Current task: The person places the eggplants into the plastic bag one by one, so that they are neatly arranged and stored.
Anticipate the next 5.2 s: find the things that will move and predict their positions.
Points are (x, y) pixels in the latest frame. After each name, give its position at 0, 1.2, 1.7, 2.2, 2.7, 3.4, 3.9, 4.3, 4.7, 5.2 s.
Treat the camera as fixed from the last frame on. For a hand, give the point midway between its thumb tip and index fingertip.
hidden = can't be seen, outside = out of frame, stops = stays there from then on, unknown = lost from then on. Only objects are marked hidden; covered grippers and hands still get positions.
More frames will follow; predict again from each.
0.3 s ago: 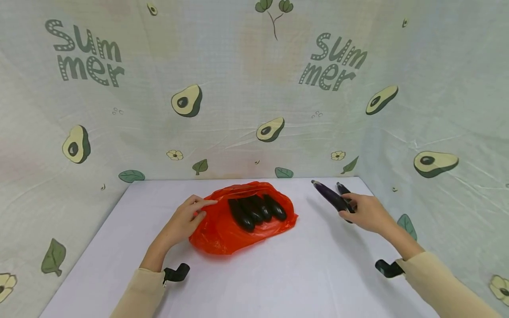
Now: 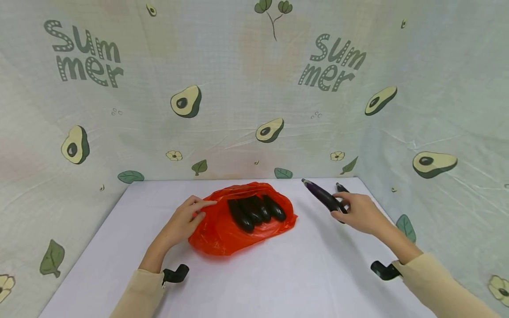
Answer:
dark purple eggplant: (324, 197) (283, 206) (272, 208) (262, 213) (252, 216) (238, 213) (231, 216) (227, 219) (226, 224) (227, 219)
right hand: (336, 207) (293, 217) (282, 220) (272, 225) (264, 227) (243, 223) (235, 225) (231, 229) (232, 234) (228, 229)

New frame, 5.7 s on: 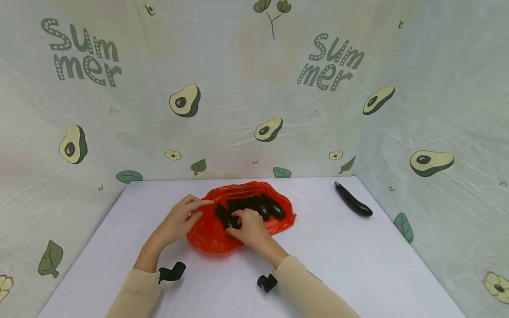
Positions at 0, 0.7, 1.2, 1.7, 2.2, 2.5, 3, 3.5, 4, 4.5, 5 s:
dark purple eggplant: (352, 201) (352, 201) (352, 201) (352, 200) (352, 200) (351, 200) (339, 196) (317, 197) (295, 207) (267, 217) (249, 219)
right hand: (229, 225) (334, 197) (365, 205) (365, 210) (367, 210) (366, 210) (354, 205) (336, 206) (313, 216) (284, 225) (264, 227)

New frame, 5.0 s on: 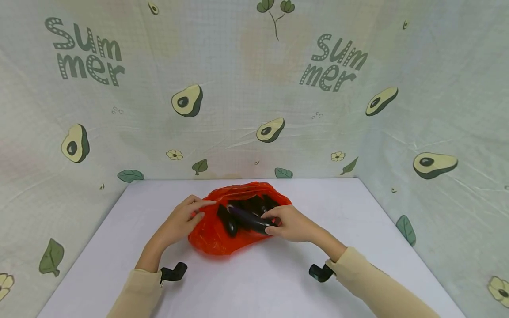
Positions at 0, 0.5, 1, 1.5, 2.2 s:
dark purple eggplant: (251, 220) (236, 221) (227, 223) (221, 228) (221, 228)
right hand: (265, 228) (249, 231) (236, 235) (227, 240) (227, 242)

